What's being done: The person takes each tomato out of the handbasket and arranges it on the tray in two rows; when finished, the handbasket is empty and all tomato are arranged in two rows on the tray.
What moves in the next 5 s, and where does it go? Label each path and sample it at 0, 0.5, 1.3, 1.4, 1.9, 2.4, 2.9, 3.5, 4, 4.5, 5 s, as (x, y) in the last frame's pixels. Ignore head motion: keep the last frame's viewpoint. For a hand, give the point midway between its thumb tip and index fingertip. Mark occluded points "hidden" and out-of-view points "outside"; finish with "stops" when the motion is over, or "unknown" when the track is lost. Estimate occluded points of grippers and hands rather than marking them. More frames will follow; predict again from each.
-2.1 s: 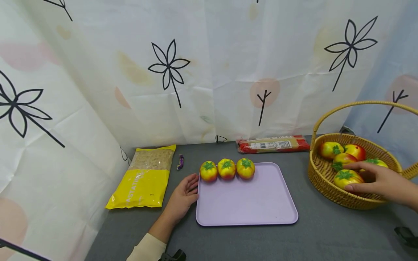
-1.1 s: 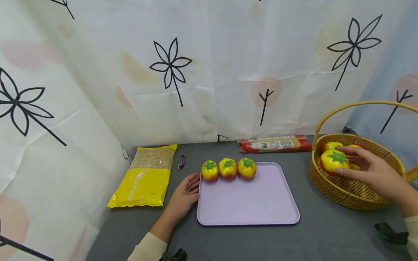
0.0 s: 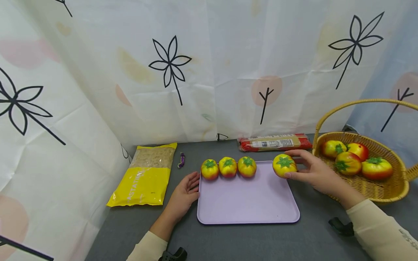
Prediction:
yellow-red tomato: (284, 166) (271, 168) (266, 165) stops
yellow-red tomato: (348, 164) (348, 164) (348, 164) (348, 164) (348, 164) (348, 164) (348, 164) (348, 164) (348, 164) (340, 166) (340, 168)
right hand: (286, 164) (271, 166) (267, 163) (267, 162) (272, 158) (287, 146) (316, 136) (351, 134) (363, 139) (340, 158) (336, 163)

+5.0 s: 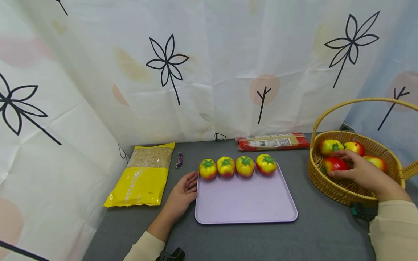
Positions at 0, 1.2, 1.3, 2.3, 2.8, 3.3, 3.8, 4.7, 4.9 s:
yellow-red tomato: (337, 167) (328, 147) (327, 146) (272, 161) (248, 177) (231, 189) (219, 188) (212, 189) (211, 189)
right hand: (333, 162) (329, 144) (327, 144) (273, 159) (248, 175) (230, 187) (217, 185) (210, 186) (210, 186)

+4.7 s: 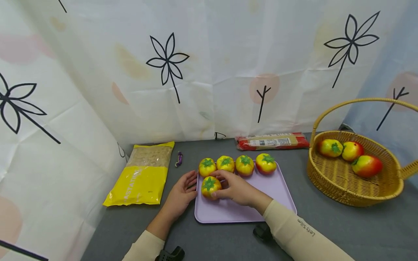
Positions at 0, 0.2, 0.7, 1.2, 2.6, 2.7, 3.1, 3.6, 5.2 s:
right hand: (210, 185) (210, 185) (211, 184) (221, 182) (300, 146) (305, 145) (325, 145) (353, 142) unknown

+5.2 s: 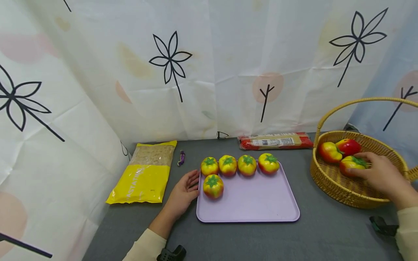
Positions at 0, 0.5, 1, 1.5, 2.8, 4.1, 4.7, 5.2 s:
yellow-red tomato: hidden (353, 167) (355, 163) (354, 158) (278, 172) (238, 186) (234, 185) (234, 185)

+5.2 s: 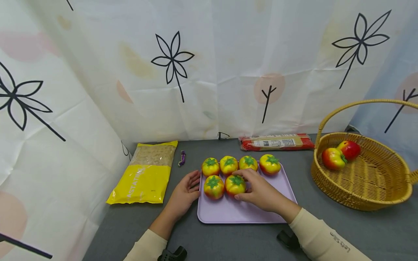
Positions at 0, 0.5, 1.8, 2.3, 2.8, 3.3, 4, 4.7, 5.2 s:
right hand: (233, 186) (233, 185) (283, 145) (318, 130) (343, 129) (350, 133) unknown

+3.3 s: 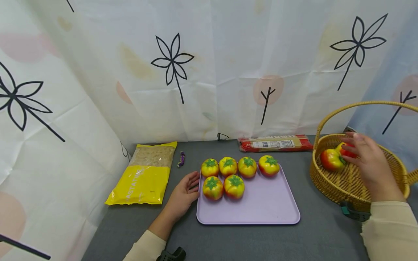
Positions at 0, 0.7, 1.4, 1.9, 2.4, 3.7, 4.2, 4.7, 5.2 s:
yellow-red tomato: (332, 160) (332, 160) (327, 164) (328, 161) (328, 156) (285, 158) (266, 170) (258, 180) (255, 185)

